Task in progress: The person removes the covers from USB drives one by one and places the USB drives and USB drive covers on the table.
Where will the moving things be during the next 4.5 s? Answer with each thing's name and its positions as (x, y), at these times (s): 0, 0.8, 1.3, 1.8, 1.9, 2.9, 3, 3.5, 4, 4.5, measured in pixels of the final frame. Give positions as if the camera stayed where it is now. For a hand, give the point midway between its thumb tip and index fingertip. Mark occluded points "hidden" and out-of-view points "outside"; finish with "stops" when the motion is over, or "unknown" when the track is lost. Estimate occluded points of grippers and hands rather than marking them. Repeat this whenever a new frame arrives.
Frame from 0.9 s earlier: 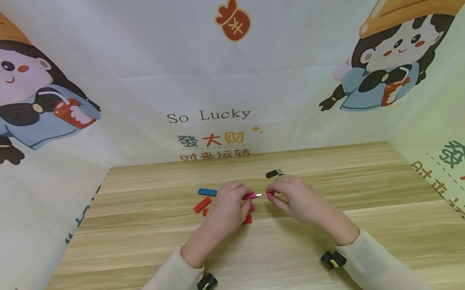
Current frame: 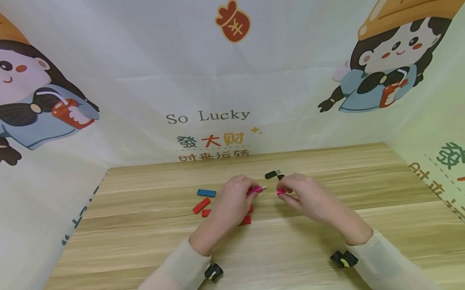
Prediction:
pink USB drive: (257, 190) (269, 182) (275, 181) (282, 181) stops
pink USB drive cover: (280, 192) (291, 187) (295, 186) (296, 185) stops
left hand: (252, 188) (260, 179) (266, 178) (271, 178) (272, 179) (276, 180) (276, 180) (276, 179) (271, 175) (261, 173)
right hand: (269, 191) (279, 186) (283, 186) (284, 185) stops

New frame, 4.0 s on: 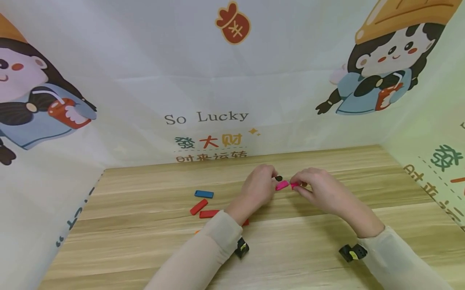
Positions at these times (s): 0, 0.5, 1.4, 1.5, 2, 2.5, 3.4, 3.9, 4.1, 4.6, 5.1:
left hand: (269, 176) (259, 175) (247, 180) (245, 182) (237, 190) (235, 193) (232, 193) (221, 187) (217, 185) (204, 181) (201, 182)
right hand: (282, 184) (282, 183) (282, 184) (283, 183) (283, 184) (282, 183) (283, 182) (278, 180) (275, 181) (271, 185) (267, 187)

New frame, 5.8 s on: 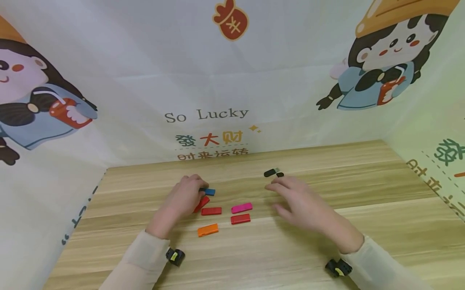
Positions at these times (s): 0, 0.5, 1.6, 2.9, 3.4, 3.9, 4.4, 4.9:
blue USB drive: (206, 192) (206, 192) (206, 189) (232, 187) (245, 188) (254, 190) stops
blue USB drive cover: (212, 192) (212, 191) (212, 188) (238, 185) (252, 186) (260, 189) stops
left hand: (203, 187) (202, 189) (203, 188) (227, 186) (238, 187) (245, 189) stops
right hand: (262, 192) (261, 193) (260, 190) (255, 183) (251, 183) (249, 185) (250, 190) (250, 190)

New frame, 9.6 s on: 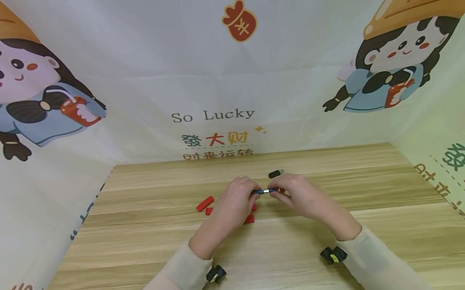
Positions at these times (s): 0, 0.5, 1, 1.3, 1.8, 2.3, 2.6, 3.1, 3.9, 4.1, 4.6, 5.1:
blue USB drive: (259, 192) (258, 191) (257, 191) (258, 190) (263, 190) (274, 187) (280, 186) (291, 188) (302, 192) stops
blue USB drive cover: (273, 190) (273, 190) (274, 188) (279, 186) (289, 186) (297, 184) (302, 184) (308, 184) (311, 184) stops
left hand: (253, 191) (252, 190) (252, 190) (252, 189) (258, 188) (267, 185) (271, 184) (280, 184) (292, 188) stops
right hand: (261, 190) (261, 189) (263, 188) (268, 187) (276, 186) (284, 185) (289, 184) (295, 184) (297, 184) stops

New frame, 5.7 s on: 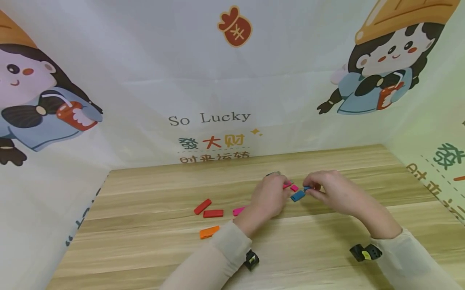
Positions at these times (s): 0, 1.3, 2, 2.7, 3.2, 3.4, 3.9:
blue USB drive cover: (308, 188) (309, 195) (309, 198) (308, 199) (309, 200) (309, 200) hidden
left hand: (280, 184) (247, 188) (231, 191) (229, 192) (228, 192) (228, 192) (231, 189)
right hand: (294, 188) (298, 193) (296, 195) (296, 194) (290, 190) (285, 188) (274, 183)

